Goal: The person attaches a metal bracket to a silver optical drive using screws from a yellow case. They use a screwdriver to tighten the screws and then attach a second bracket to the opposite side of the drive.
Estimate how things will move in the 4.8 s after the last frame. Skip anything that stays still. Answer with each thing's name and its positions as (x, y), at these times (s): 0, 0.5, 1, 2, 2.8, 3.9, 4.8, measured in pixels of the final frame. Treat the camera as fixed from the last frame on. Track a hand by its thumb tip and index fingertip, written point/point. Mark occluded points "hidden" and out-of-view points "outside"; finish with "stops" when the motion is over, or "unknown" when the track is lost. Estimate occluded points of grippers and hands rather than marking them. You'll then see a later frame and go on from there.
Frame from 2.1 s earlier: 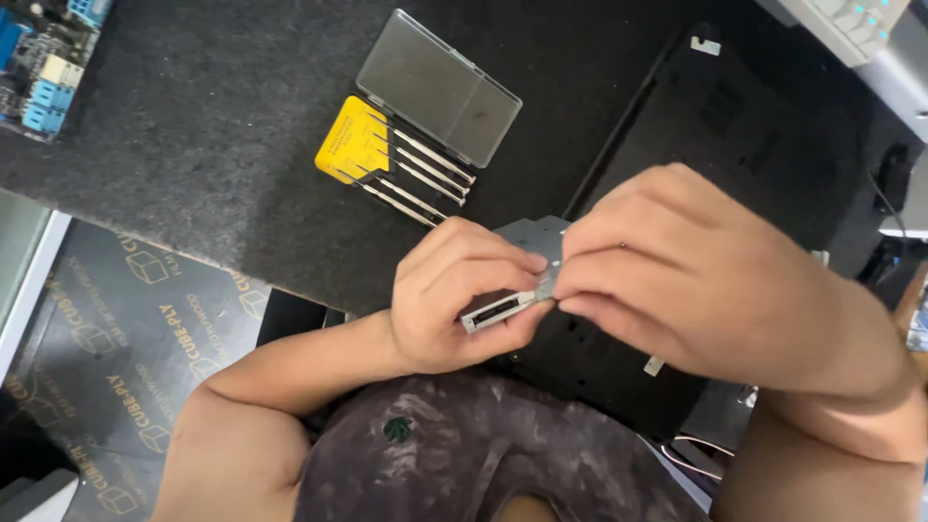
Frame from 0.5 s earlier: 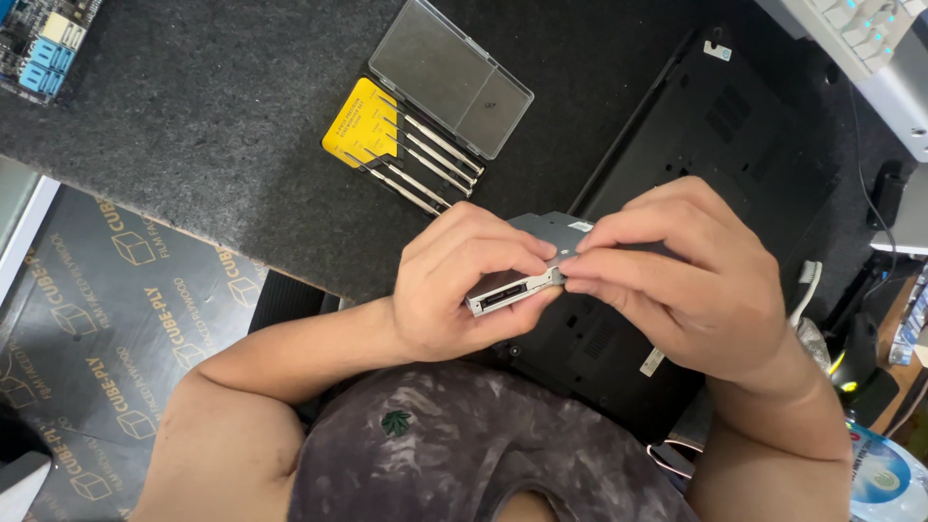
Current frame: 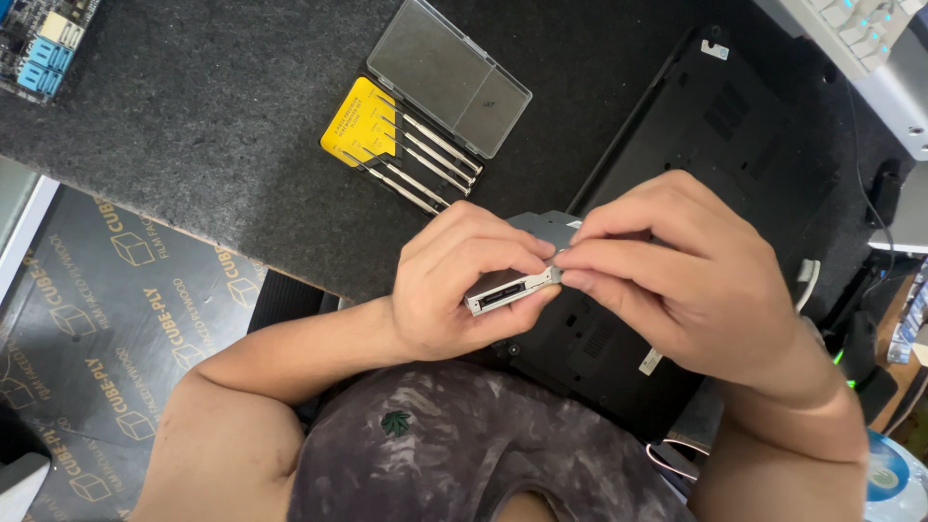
silver optical drive: (536, 267) (534, 267) (535, 274) (547, 262) (522, 209) (533, 228) (555, 217)
small metal bracket: (554, 273) (553, 276) (560, 272) hidden hidden (482, 291) (578, 214)
left hand: (557, 283)/(542, 266) (559, 287)/(543, 271) (558, 286)/(542, 268) (556, 279)/(535, 259) (513, 228)/(524, 185) (509, 253)/(524, 213) (546, 223)/(579, 201)
right hand: (568, 268)/(563, 262) (567, 264)/(558, 263) (580, 254)/(572, 262) (590, 224)/(581, 230) (514, 305)/(511, 294) (506, 276)/(488, 272) (613, 204)/(596, 202)

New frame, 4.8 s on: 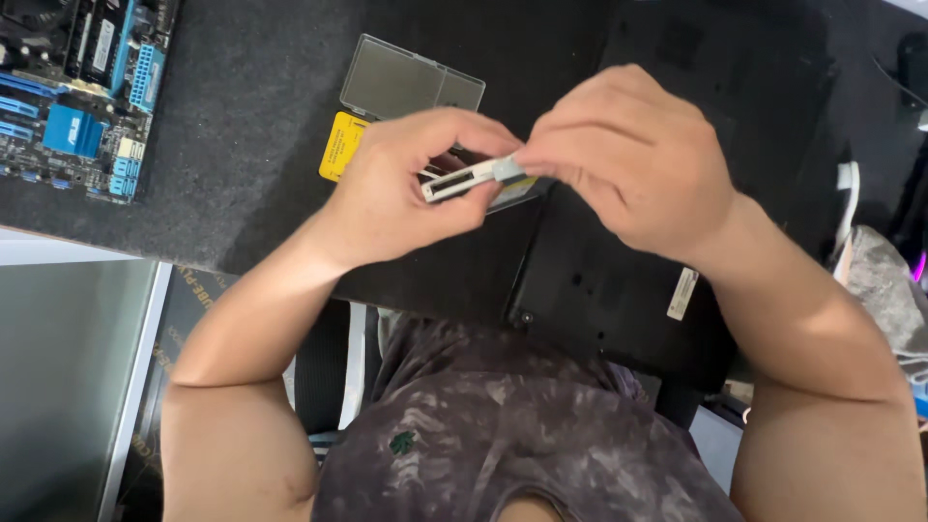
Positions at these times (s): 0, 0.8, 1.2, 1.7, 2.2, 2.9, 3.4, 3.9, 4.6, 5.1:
silver optical drive: (496, 178) (482, 206) (484, 207) (495, 200) (496, 200) (501, 200) stops
small metal bracket: (509, 168) (501, 190) (501, 191) (503, 194) (503, 195) (514, 193) (514, 197) (517, 199) (531, 193) (533, 188)
left hand: (493, 185)/(510, 158) (504, 205)/(481, 203) (505, 207)/(484, 209) (501, 207)/(491, 209) (501, 207)/(492, 209) (501, 208)/(495, 209) (503, 214)/(495, 210) (504, 218)/(496, 218) (503, 214)/(489, 218) (503, 211)/(491, 214)
right hand: (534, 150)/(522, 153) (524, 171)/(517, 189) (525, 173)/(519, 189) (524, 178)/(518, 191) (528, 176)/(520, 188) (538, 183)/(529, 177) (537, 185)/(528, 185) (539, 190)/(530, 190) (555, 183)/(544, 179) (558, 180)/(547, 172)

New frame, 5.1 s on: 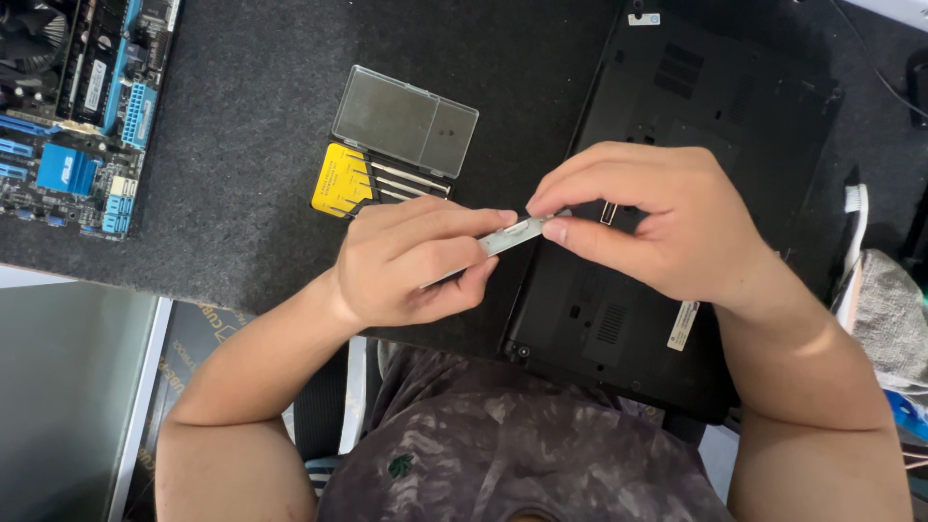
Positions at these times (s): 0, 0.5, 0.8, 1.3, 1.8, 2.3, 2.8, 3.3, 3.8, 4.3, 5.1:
left hand: (492, 254)/(481, 257) (499, 259)/(479, 252) (495, 261)/(478, 265) (494, 259)/(478, 264) (494, 262)/(477, 266) (489, 261)/(511, 265) stops
right hand: (548, 222)/(537, 215) (544, 222)/(539, 219) (548, 228)/(538, 228) (549, 230)/(537, 223) (550, 233)/(538, 226) (551, 233)/(539, 229) (551, 233)/(539, 230) (554, 240)/(540, 220) (478, 377)/(457, 346) (475, 297)/(481, 299) (466, 327)/(474, 325)

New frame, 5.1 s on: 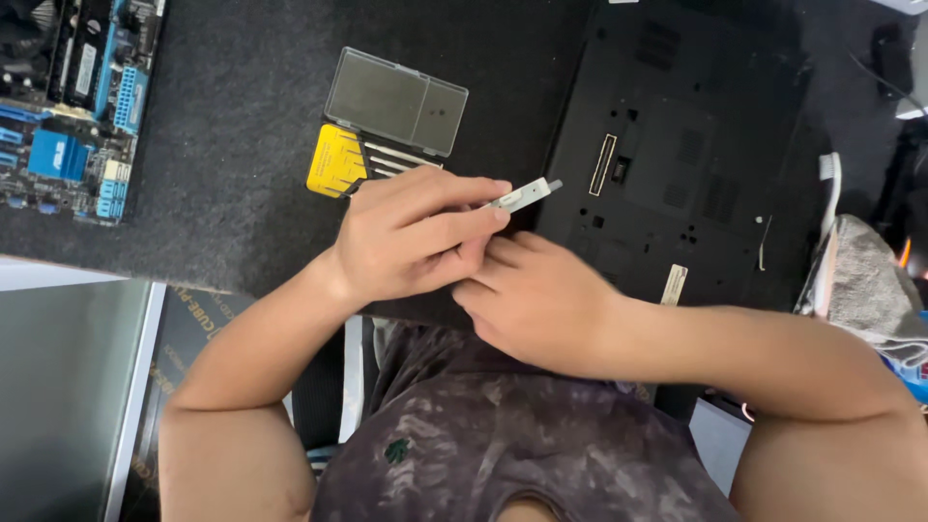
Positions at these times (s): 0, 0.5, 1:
right hand: (466, 295)/(473, 294) (551, 176)/(549, 178) (554, 179)/(548, 182)

